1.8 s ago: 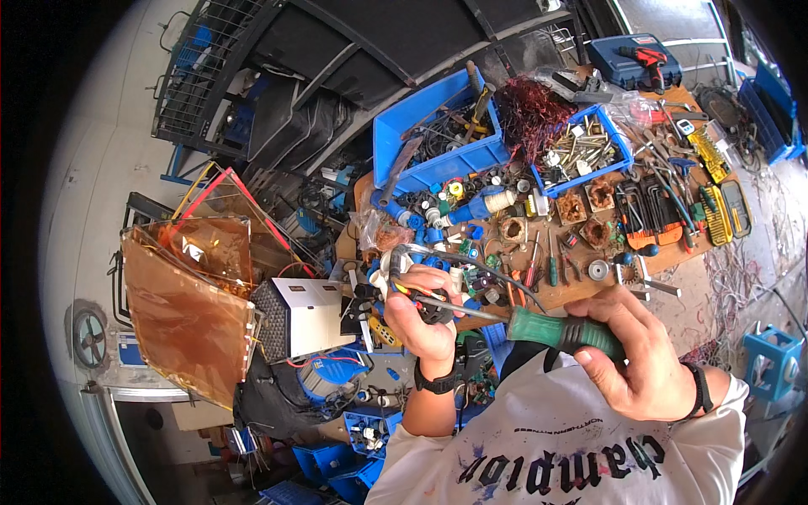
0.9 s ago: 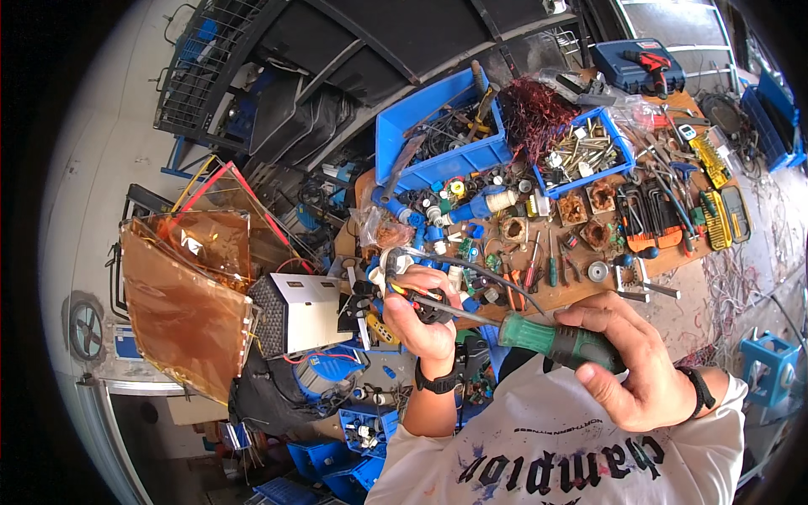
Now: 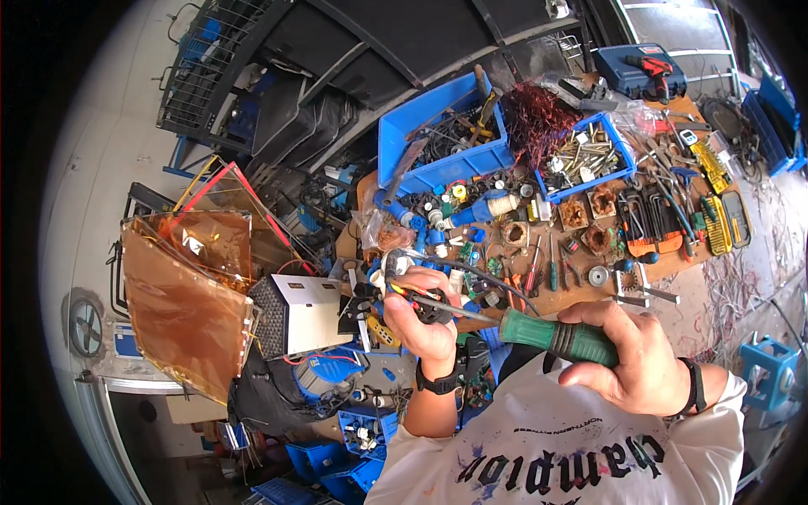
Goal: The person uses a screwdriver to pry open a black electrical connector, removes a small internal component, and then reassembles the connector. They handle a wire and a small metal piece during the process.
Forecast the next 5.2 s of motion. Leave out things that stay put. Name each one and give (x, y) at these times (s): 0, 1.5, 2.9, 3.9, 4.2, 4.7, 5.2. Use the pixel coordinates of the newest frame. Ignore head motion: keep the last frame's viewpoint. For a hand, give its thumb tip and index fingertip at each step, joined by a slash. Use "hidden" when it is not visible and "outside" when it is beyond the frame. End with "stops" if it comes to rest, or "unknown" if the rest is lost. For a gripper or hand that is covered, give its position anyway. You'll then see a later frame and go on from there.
green-handled screwdriver: (513, 327) (518, 317) (390, 290) (361, 296) (354, 298) (354, 293) (362, 290)
black electrical connector with cable: (432, 306) (434, 303) (354, 274) stops
left hand: (381, 300)/(430, 282) (386, 296)/(430, 279) (331, 267)/(364, 262) (331, 263)/(362, 259) (329, 261)/(360, 258) (332, 257)/(358, 256) (336, 256)/(365, 255)
right hand: (558, 383)/(572, 323) (562, 356)/(574, 307) (396, 317)/(411, 287) (383, 327)/(362, 295) (361, 328)/(367, 292) (375, 324)/(353, 292) (386, 320)/(362, 291)

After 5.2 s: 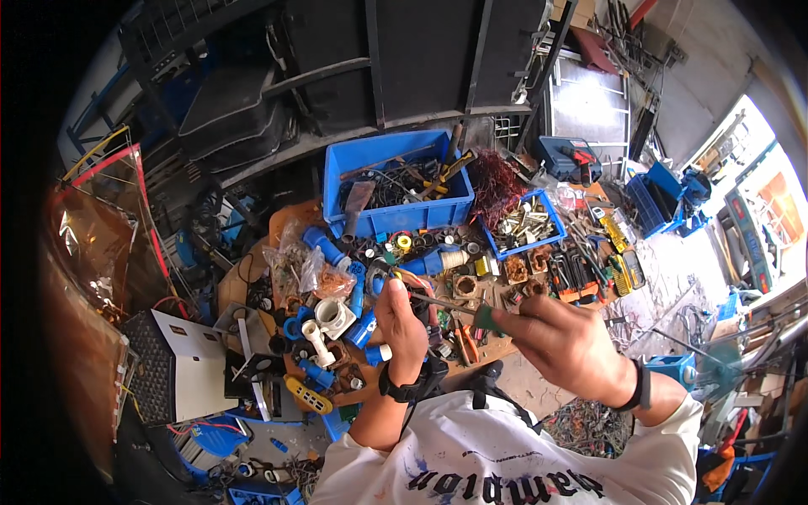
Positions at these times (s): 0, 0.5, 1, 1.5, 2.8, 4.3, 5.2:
green-handled screwdriver: (485, 317) (493, 325) (490, 325) (479, 320) (481, 330) (483, 338) (489, 348)
black electrical connector with cable: (417, 303) (420, 305) (418, 304) (409, 304) (405, 315) (405, 322) (413, 324)
left hand: (389, 281)/(421, 284) (394, 283)/(422, 289) (387, 285)/(420, 285) (379, 284)/(412, 286) (371, 295)/(410, 295) (365, 303)/(406, 299) (373, 304)/(411, 301)
right hand: (526, 343)/(503, 314) (532, 341)/(517, 321) (515, 355)/(521, 312) (524, 345)/(508, 318) (519, 356)/(528, 321) (531, 370)/(537, 324) (529, 388)/(537, 339)

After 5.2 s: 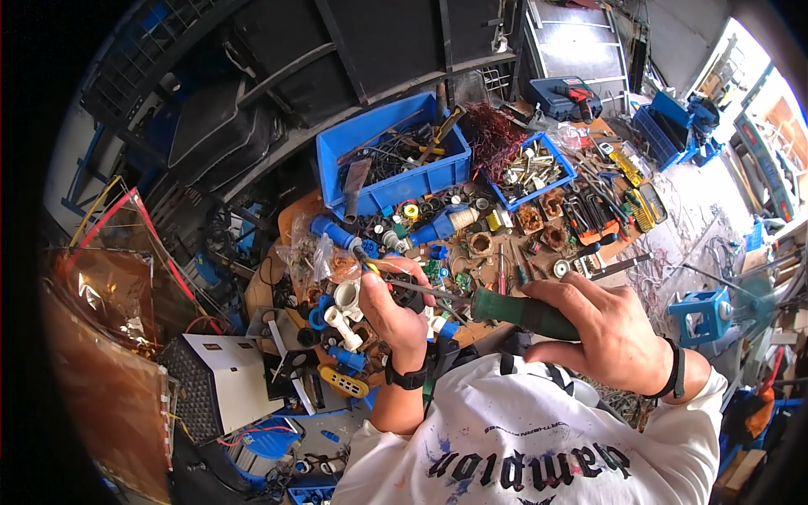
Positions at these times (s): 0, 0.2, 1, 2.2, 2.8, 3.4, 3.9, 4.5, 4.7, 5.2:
green-handled screwdriver: (485, 306) (481, 299) (474, 306) (484, 319) (492, 303) (523, 265) (588, 265) (597, 259) (603, 247) (604, 226)
black electrical connector with cable: (405, 292) (404, 290) (400, 294) (401, 303) (404, 298) (407, 267) (401, 240) (518, 237) (559, 237) (604, 241)
left hand: (360, 278)/(402, 268) (359, 277)/(402, 268) (354, 283)/(396, 268) (350, 297)/(397, 278) (356, 291)/(401, 273) (369, 245)/(401, 245) (366, 216)/(393, 218) (479, 211)/(504, 200) (525, 224)/(543, 205) (600, 226)/(591, 205)
right hand: (537, 346)/(536, 289) (545, 331)/(542, 287) (537, 334)/(532, 291) (536, 363)/(529, 313) (551, 329)/(536, 290) (558, 297)/(557, 261) (603, 298)/(612, 271) (606, 298)/(597, 280) (605, 285)/(592, 270) (616, 260)/(584, 242)

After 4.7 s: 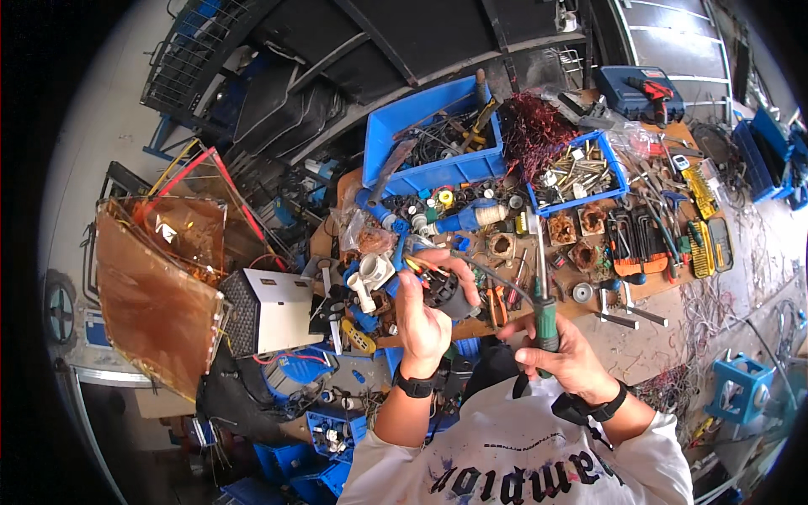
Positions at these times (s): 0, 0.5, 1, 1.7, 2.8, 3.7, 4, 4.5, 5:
green-handled screwdriver: (544, 309) (534, 290) (565, 283) (583, 281) (592, 285) (594, 282) (581, 282) (565, 287) (529, 286)
black electrical connector with cable: (446, 293) (500, 315) (526, 312) (540, 312) (549, 313) (551, 312) (548, 311) (530, 318) (415, 292)
left hand: (397, 275)/(443, 253) (450, 307)/(494, 268) (451, 282)/(511, 271) (494, 291)/(529, 270) (497, 291)/(529, 260) (510, 299)/(534, 263) (498, 295)/(536, 260) (476, 290)/(527, 266) (357, 258)/(399, 263)
right hand: (518, 355)/(518, 330) (516, 340)/(503, 300) (542, 335)/(531, 300) (555, 335)/(545, 297) (562, 338)/(552, 301) (574, 332)/(555, 302) (574, 325)/(553, 309) (555, 333)/(539, 318) (518, 323)/(524, 305)

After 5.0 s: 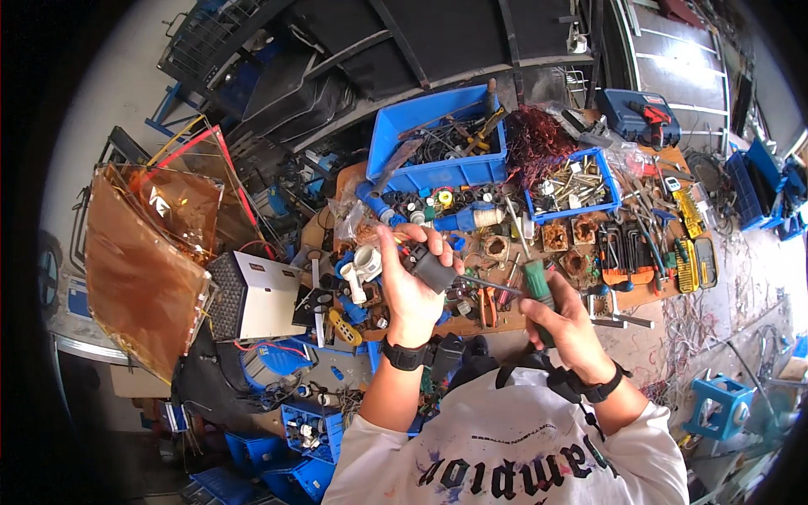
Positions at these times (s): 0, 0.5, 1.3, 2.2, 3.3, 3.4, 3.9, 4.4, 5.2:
green-handled screwdriver: (534, 271) (465, 313) (390, 312) (373, 330) (370, 328) (369, 333) (365, 337) (348, 341) (307, 326)
black electrical connector with cable: (429, 268) (373, 262) (350, 265) (337, 282) (329, 288) (331, 288) (325, 297) (326, 298) (333, 292)
left hand: (375, 231)/(418, 238) (335, 228)/(376, 235) (318, 237)/(359, 249) (312, 259)/(350, 269) (300, 268)/(343, 274) (303, 268)/(344, 277) (294, 276)/(338, 281) (295, 272)/(337, 282) (305, 253)/(336, 272)
right hand: (524, 304)/(528, 290) (478, 353)/(491, 318) (399, 350)/(410, 317) (381, 361)/(395, 335) (401, 365)/(379, 331) (395, 376)/(379, 339) (395, 370)/(379, 338) (378, 387)/(361, 356) (311, 392)/(326, 357)

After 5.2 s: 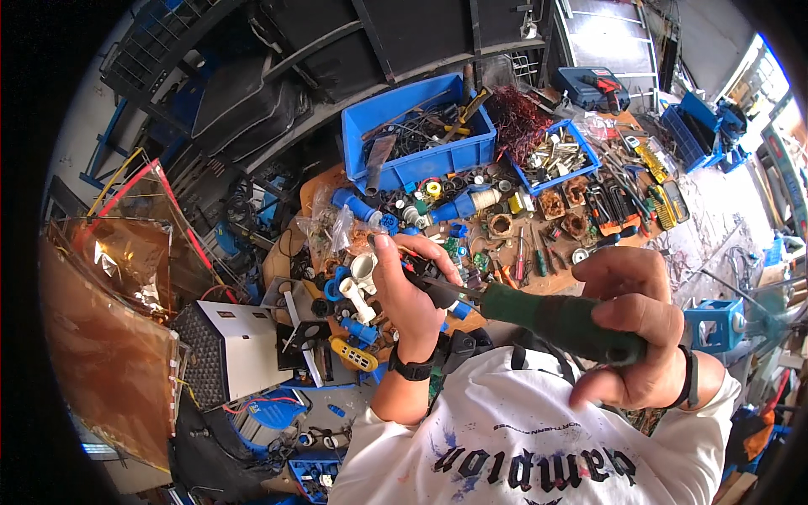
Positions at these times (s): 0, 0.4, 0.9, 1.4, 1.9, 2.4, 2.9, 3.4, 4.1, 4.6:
green-handled screwdriver: (511, 306) (507, 297) (513, 293) (517, 292) (517, 287) (517, 293) (518, 286) (516, 294) (518, 281) (519, 296)
right hand: (558, 392)/(587, 319) (557, 356)/(571, 311) (554, 370)/(597, 318) (567, 358)/(597, 300) (580, 334)/(576, 310) (561, 361)/(584, 290) (568, 400)/(595, 282) (559, 356)/(563, 322) (557, 345)/(580, 276) (564, 347)/(578, 297)

